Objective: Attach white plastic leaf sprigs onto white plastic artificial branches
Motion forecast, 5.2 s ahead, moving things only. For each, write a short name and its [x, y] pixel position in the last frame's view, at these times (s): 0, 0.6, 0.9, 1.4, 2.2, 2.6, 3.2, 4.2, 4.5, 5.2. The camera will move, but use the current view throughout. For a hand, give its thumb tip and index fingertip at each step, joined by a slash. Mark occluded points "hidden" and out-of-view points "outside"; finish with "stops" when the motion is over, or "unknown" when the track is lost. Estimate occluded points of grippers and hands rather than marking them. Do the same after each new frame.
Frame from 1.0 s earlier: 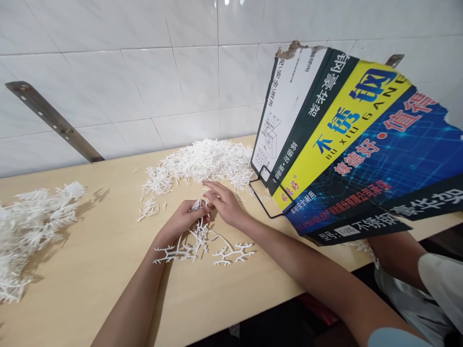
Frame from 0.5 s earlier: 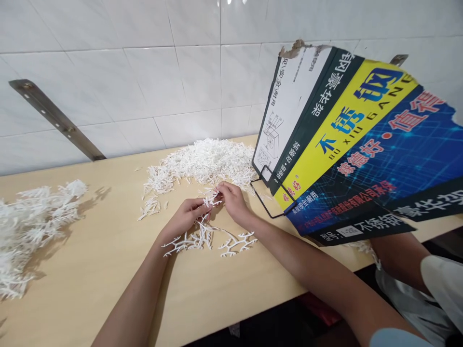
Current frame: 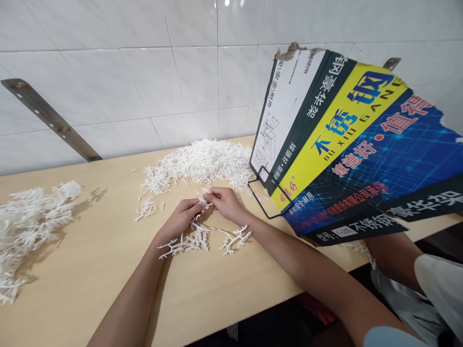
white plastic branch with bare twigs: [203, 231] [203, 232] [202, 231] [202, 232] [203, 237] [204, 221] hidden hidden hidden hidden
white plastic branch with leaf sprigs: hidden hidden hidden hidden hidden hidden hidden hidden outside [45, 292]
left hand: [208, 205]/[199, 217] [203, 211]/[195, 220] [205, 206]/[197, 216] [207, 203]/[198, 216] [210, 210]/[202, 221] [182, 198]/[191, 209] unknown
right hand: [202, 195]/[206, 204] [213, 181]/[212, 186] [202, 193]/[208, 203] [199, 199]/[193, 195] [208, 186]/[204, 178] [212, 185]/[204, 189] [204, 203]/[202, 204] [207, 252]/[194, 218] [203, 245]/[193, 218] [187, 225]/[185, 224]

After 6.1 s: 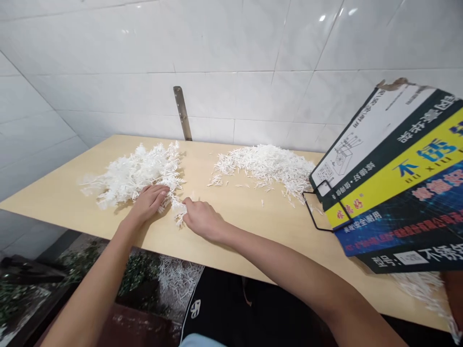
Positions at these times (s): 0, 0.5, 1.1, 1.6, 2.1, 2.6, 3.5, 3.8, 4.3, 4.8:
white plastic branch with leaf sprigs: [176, 204] [192, 205] [236, 239] [244, 250] [256, 240] [253, 235] [256, 239] [266, 239] [264, 241] [263, 242]
left hand: [164, 192]/[171, 191] [162, 188]/[169, 178] [145, 179]/[150, 171] [225, 216]/[223, 219] [256, 214]/[257, 207] [260, 206]/[256, 195] [258, 204]/[254, 205] [259, 202]/[256, 206] [254, 204]/[252, 208] [250, 209]/[249, 210]
right hand: [187, 214]/[184, 206] [208, 228]/[201, 220] [278, 245]/[264, 235] [283, 242]/[277, 233] [268, 204]/[264, 204] [255, 205]/[254, 199] [255, 202]/[254, 203] [267, 193]/[266, 200] [258, 199]/[256, 199] [273, 190]/[269, 180]

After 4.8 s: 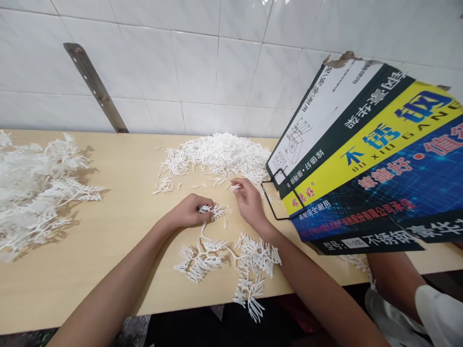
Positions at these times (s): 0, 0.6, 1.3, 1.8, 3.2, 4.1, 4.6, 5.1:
white plastic branch with leaf sprigs: [226, 254] [231, 247] [231, 260] [232, 258] [227, 262] [226, 264] [227, 247] [223, 250]
left hand: [209, 216]/[209, 218] [219, 205]/[218, 211] [218, 213]/[209, 223] [217, 215]/[206, 223] [212, 223]/[201, 230] [217, 225]/[214, 222] [214, 199]/[208, 196] [217, 206]/[212, 201]
right hand: [233, 189]/[227, 178] [230, 193]/[229, 199] [222, 200]/[216, 189] [234, 193]/[233, 204] [240, 196]/[235, 186] [222, 207]/[215, 199] [224, 200]/[223, 199] [215, 208]/[218, 207]

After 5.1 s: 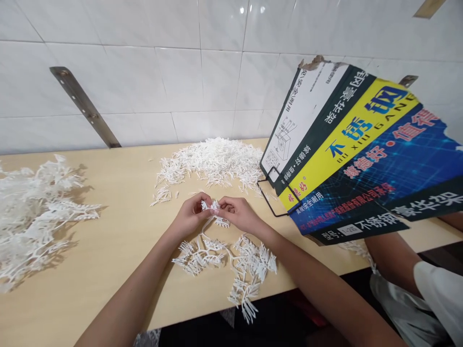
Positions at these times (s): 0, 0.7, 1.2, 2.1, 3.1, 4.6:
white plastic branch with leaf sprigs: [226, 254] [223, 258] [223, 257] [218, 258] [217, 264] [223, 259]
left hand: [216, 210]/[210, 207] [217, 220]/[217, 212] [218, 210]/[218, 214] [218, 211]/[215, 217] [217, 223]/[213, 228] [218, 205]/[214, 212]
right hand: [214, 213]/[217, 211] [227, 210]/[236, 215] [221, 205]/[222, 208] [219, 203]/[215, 200] [223, 203]/[226, 210] [216, 210]/[216, 214]

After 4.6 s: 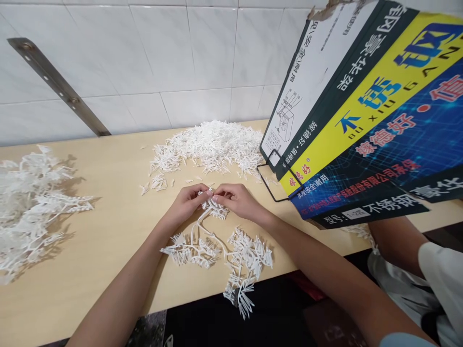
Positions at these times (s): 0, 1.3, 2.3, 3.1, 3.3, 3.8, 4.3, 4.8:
white plastic branch with leaf sprigs: [220, 246] [226, 249] [228, 251] [227, 253] [226, 251] [226, 251] [225, 245] [226, 249]
left hand: [213, 192]/[210, 200] [217, 203]/[206, 214] [219, 203]/[207, 216] [215, 202]/[209, 212] [215, 197]/[208, 209] [215, 204]/[208, 213] [214, 196]/[209, 204] [212, 199]/[209, 206]
right hand: [212, 198]/[213, 201] [216, 195]/[210, 196] [216, 199]/[218, 202] [220, 188]/[216, 191] [222, 186]/[213, 189] [217, 194]/[217, 201] [214, 195]/[211, 196] [219, 188]/[212, 184]

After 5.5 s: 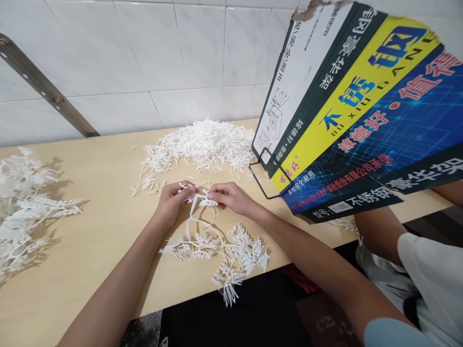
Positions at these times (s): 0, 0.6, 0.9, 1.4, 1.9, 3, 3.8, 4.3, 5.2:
white plastic branch with leaf sprigs: [216, 238] [217, 235] [222, 242] [220, 244] [222, 243] [220, 247] [221, 250] [225, 242] [229, 238]
left hand: [197, 186]/[197, 193] [198, 187]/[195, 174] [206, 193]/[212, 188] [202, 198]/[206, 197] [207, 198]/[205, 203] [205, 201]/[203, 203] [208, 204]/[204, 210] [207, 193]/[206, 193] [206, 189]/[204, 185]
right hand: [207, 195]/[211, 202] [208, 190]/[213, 198] [205, 196]/[206, 198] [206, 196]/[207, 194] [207, 198]/[205, 198] [213, 194]/[206, 193] [213, 198]/[219, 206] [205, 199]/[206, 199] [209, 190]/[203, 187]

